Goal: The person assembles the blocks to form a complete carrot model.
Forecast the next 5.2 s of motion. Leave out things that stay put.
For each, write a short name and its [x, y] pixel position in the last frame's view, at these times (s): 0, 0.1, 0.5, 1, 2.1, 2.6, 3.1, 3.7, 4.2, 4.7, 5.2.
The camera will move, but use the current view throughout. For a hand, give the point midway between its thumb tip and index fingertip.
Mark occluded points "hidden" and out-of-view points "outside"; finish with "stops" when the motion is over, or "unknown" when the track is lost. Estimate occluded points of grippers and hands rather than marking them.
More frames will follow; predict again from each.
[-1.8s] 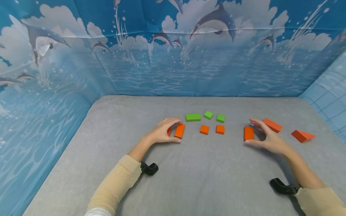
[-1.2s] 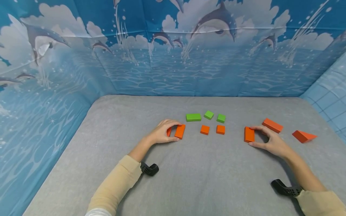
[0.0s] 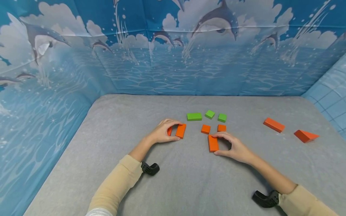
orange rectangular block: [181, 131] [181, 131] [184, 130] [201, 141] [204, 143] stops
red-orange rectangular block: [169, 131] [169, 131] [169, 131] [169, 131] [169, 131] [168, 132] [167, 132] [170, 132] [190, 137] [196, 141] [195, 141]
left hand: [187, 131] [187, 131] [190, 131] [207, 141] [210, 144] [191, 131] [174, 132] [176, 133] [197, 138] [202, 142] [203, 142]

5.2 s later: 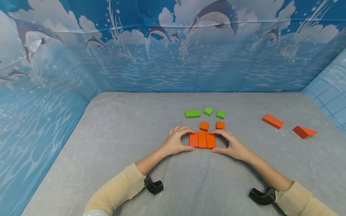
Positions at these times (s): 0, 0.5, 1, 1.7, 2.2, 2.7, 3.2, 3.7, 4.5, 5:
small orange square block: [221, 125] [221, 125] [221, 125] [220, 126] [208, 131] [198, 150] stops
right hand: [216, 142] [216, 142] [226, 124] [227, 126] [216, 132] [206, 151] [205, 153] [205, 154] [212, 126] [210, 126]

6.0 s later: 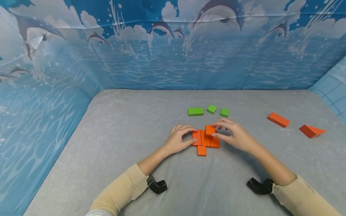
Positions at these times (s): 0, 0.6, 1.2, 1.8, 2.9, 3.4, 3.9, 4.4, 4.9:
small orange square block: [210, 130] [212, 150] stops
red-orange rectangular block: [278, 119] [278, 119] [278, 119] [278, 119] [278, 119] [279, 120] [279, 120] [254, 114] [215, 142]
right hand: [217, 131] [218, 150] [217, 152] [217, 151] [288, 119] [288, 121] [288, 121] [263, 117] [224, 142]

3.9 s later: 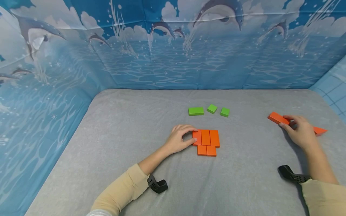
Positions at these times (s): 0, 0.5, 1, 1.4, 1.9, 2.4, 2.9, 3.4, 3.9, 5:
red-orange rectangular block: [279, 119] [254, 113] [216, 141] [210, 157] [210, 158] [210, 158] [209, 158] [207, 160] stops
orange triangular block: [319, 131] [319, 131] [319, 131] [319, 131] [319, 131] [319, 131] [319, 131] [319, 131] [319, 131] [307, 124]
right hand: [288, 120] [263, 115] [224, 141] [218, 157] [217, 160] [217, 160] [217, 160] [266, 122] [312, 123] [313, 122]

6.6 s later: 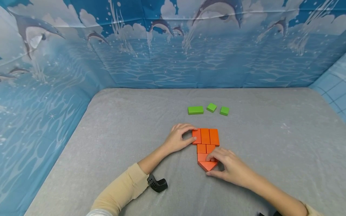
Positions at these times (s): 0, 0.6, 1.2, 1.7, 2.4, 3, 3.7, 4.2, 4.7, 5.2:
green rectangular block: [196, 110] [196, 110] [196, 110] [196, 110] [196, 110] [195, 110] [200, 111] [204, 121] stops
right hand: [212, 168] [212, 169] [213, 169] [213, 164] [211, 109] [206, 110] [210, 112] [214, 121] stops

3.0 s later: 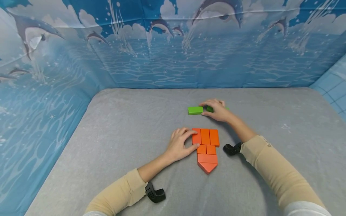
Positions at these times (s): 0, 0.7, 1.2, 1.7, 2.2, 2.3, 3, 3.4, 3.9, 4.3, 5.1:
green rectangular block: [195, 110] [200, 111] [204, 121] [204, 123] stops
small green square block: [225, 110] [225, 110] [225, 110] [225, 110] [225, 110] [225, 110] [225, 110] [225, 111] [224, 111] [216, 117] [214, 119]
right hand: [206, 110] [210, 112] [215, 122] [214, 122] [215, 124] [215, 124] [226, 108] [232, 110] [231, 112] [224, 117] [221, 121]

